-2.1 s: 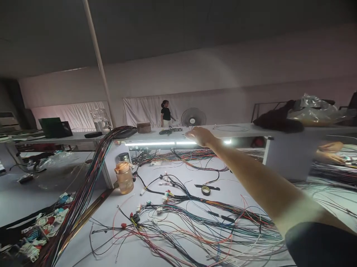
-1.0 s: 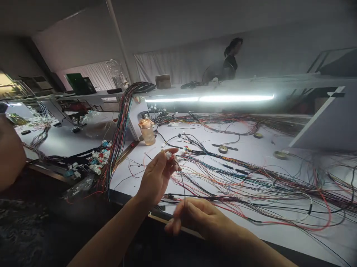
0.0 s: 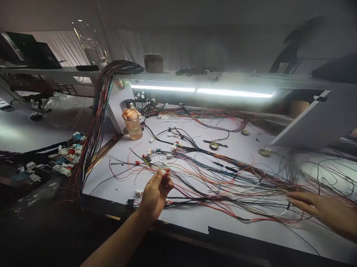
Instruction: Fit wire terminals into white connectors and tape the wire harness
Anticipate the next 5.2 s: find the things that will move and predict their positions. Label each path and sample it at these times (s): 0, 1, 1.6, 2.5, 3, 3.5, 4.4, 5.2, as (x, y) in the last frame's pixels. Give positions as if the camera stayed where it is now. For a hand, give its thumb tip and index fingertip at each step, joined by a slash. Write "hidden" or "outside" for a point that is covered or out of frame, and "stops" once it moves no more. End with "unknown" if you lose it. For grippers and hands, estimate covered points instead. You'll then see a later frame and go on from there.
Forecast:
small white and red connector with thin wire: (164, 173) (192, 179) (183, 171) (171, 163) (174, 163) stops
black taped branching wire harness: (198, 150) (198, 150) (197, 147) (196, 141) (199, 147) (199, 147) (198, 150) (193, 149)
left hand: (183, 174)/(189, 174) (201, 174)/(209, 179) (191, 167)/(198, 169) (182, 163)/(188, 163) (183, 165)/(188, 162) (184, 165)/(189, 163) stops
right hand: (310, 204)/(310, 197) (208, 135)/(207, 133) (198, 130)/(198, 132) (206, 121)/(206, 128) (196, 127)/(197, 132) (198, 131)/(197, 130) (203, 139)/(202, 141) (199, 145)/(199, 146)

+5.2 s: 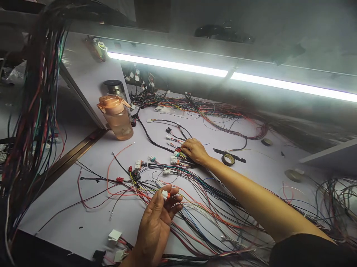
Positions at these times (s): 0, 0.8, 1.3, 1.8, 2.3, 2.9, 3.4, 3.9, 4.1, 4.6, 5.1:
small white and red connector with thin wire: (166, 194) (167, 196) (167, 196) (167, 197) (169, 196) (152, 193) (118, 149) (137, 140) (149, 155) stops
black taped branching wire harness: (192, 157) (190, 156) (190, 156) (191, 156) (198, 162) (202, 158) stops
left hand: (181, 197)/(189, 191) (184, 198)/(190, 193) (184, 198)/(190, 192) (185, 199)/(191, 193) (184, 198)/(192, 195) (169, 201)/(179, 198) (152, 138)/(159, 145) (172, 143)/(169, 141) (168, 177)/(166, 170) outside outside/(217, 255)
right hand: (202, 153)/(201, 154) (202, 145)/(201, 146) (202, 145)/(201, 145) (200, 149)/(204, 142) (205, 147)/(204, 140) (223, 261)/outside outside (292, 176)/(295, 175) (287, 187)/(286, 177) outside/(222, 264) outside

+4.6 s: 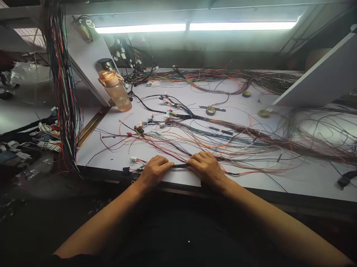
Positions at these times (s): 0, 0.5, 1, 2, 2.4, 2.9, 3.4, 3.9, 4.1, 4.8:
black and red wire bundle with white connectors: (180, 165) (182, 166) (175, 164) (179, 154) (179, 155) (175, 154) stops
green wire bundle with white and orange connector: hidden hidden hidden hidden hidden hidden hidden hidden (148, 118) (162, 103)
left hand: (192, 172)/(197, 168) (202, 167)/(204, 162) (198, 158)/(201, 151) (176, 129)/(174, 129) (163, 125)/(168, 119) (158, 135)/(167, 133) (154, 136)/(163, 133) (156, 132)/(162, 130) (164, 125)/(167, 122) (179, 108)/(180, 109)
right hand: (208, 169)/(208, 166) (209, 168)/(208, 169) (199, 167)/(201, 166) (199, 160)/(197, 158) (199, 160)/(198, 160) (183, 156)/(180, 145) (178, 150)/(177, 140) (184, 147)/(188, 142) (185, 147)/(187, 141) (186, 153)/(184, 146)

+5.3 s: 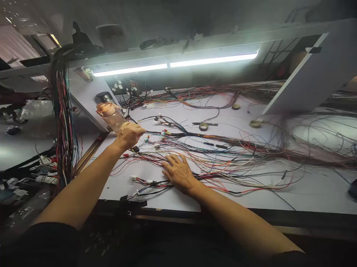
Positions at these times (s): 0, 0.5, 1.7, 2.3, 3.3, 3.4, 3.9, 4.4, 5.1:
black and red wire bundle with white connectors: (170, 184) (170, 184) (170, 184) (170, 184) (170, 184) (170, 184) (186, 184) (196, 178) (205, 177)
green wire bundle with white and orange connector: (148, 132) (147, 134) (155, 128) (151, 119) (147, 133) (146, 142) (153, 153) stops
left hand: (163, 137)/(166, 137) (162, 140)/(168, 139) (166, 125)/(172, 129) (164, 117)/(170, 121) (153, 136)/(163, 137) (153, 144)/(163, 145) (184, 177)/(180, 166) (190, 191)/(195, 188) (188, 193)/(195, 189)
right hand: (183, 176)/(182, 168) (172, 147)/(171, 139) (207, 139)/(203, 136) (227, 150)/(224, 150) (229, 154)/(227, 145) (234, 158)/(231, 151) (226, 188)/(226, 184) (238, 190)/(232, 183) (314, 194)/(303, 190)

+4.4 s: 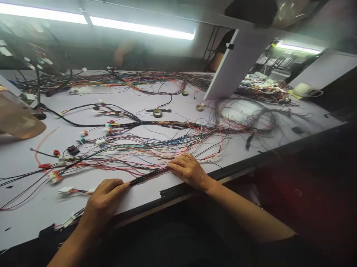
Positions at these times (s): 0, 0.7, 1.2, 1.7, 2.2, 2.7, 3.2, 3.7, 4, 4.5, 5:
black and red wire bundle with white connectors: (145, 177) (148, 176) (150, 173) (153, 173) (154, 172) (153, 173) (152, 176) (154, 178) (153, 179) (141, 186) (138, 191)
left hand: (144, 194)/(149, 189) (140, 197)/(149, 189) (153, 191)/(158, 178) (152, 191)/(162, 182) (152, 191)/(163, 182) (150, 190)/(163, 182) (150, 189)/(163, 182) (151, 191)/(159, 185) (151, 191)/(159, 185) (141, 198)/(149, 188) (135, 198)/(145, 191)
right hand: (194, 175)/(188, 169) (244, 159)/(238, 158) (226, 131)/(225, 130) (212, 124)/(218, 122) (241, 102)/(241, 111) (256, 111)/(258, 114) (228, 138)/(224, 134) (236, 159)/(235, 159) (231, 161)/(227, 155) (211, 173)/(217, 168) (214, 171)/(220, 171)

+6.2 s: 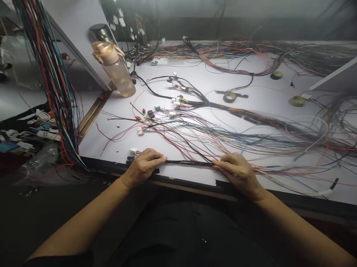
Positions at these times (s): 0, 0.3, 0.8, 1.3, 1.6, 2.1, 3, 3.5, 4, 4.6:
black and red wire bundle with white connectors: (187, 162) (184, 164) (179, 165) (187, 168) (180, 161) stops
green wire bundle with white and orange connector: (158, 124) (158, 124) (158, 124) (158, 128) (165, 128) (162, 131) (158, 140) (156, 143) (159, 146) (162, 143)
left hand: (179, 166)/(190, 163) (183, 172)/(191, 163) (198, 167)/(203, 164) (198, 167)/(203, 164) (183, 153)/(185, 144) (162, 129)/(171, 132) (165, 139)/(172, 143) (162, 144)/(173, 144) (170, 144)/(177, 149) (173, 135)/(171, 132)
right hand: (239, 170)/(232, 166) (235, 171)/(231, 163) (208, 169)/(203, 166) (181, 130)/(181, 127) (180, 128)/(182, 129) (207, 134)/(203, 131) (246, 152)/(242, 138) (213, 154)/(210, 153) (214, 162)/(214, 162) (214, 162)/(212, 163)

